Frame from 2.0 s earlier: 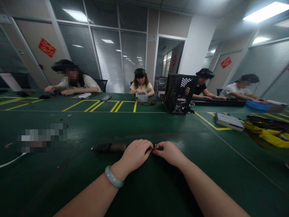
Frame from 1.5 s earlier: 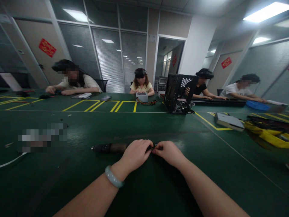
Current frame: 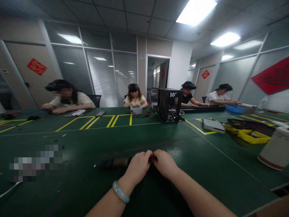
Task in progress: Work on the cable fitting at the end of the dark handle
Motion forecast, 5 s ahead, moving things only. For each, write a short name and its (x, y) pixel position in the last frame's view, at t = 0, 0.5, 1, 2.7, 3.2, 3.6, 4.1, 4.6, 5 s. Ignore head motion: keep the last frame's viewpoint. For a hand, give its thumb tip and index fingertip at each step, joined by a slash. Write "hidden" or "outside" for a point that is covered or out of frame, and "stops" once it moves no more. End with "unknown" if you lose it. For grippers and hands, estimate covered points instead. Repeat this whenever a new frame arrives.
dark cylindrical tool with black cable: (126, 162) (127, 162) (127, 161) hidden hidden hidden (144, 154) (131, 161) (131, 162)
left hand: (148, 162)/(152, 158) (149, 162)/(153, 158) (149, 161)/(152, 156) (152, 167)/(154, 157) (151, 167)/(155, 157) (152, 166)/(155, 157) (151, 159)/(154, 150) (151, 157)/(150, 147) (152, 162)/(154, 153)

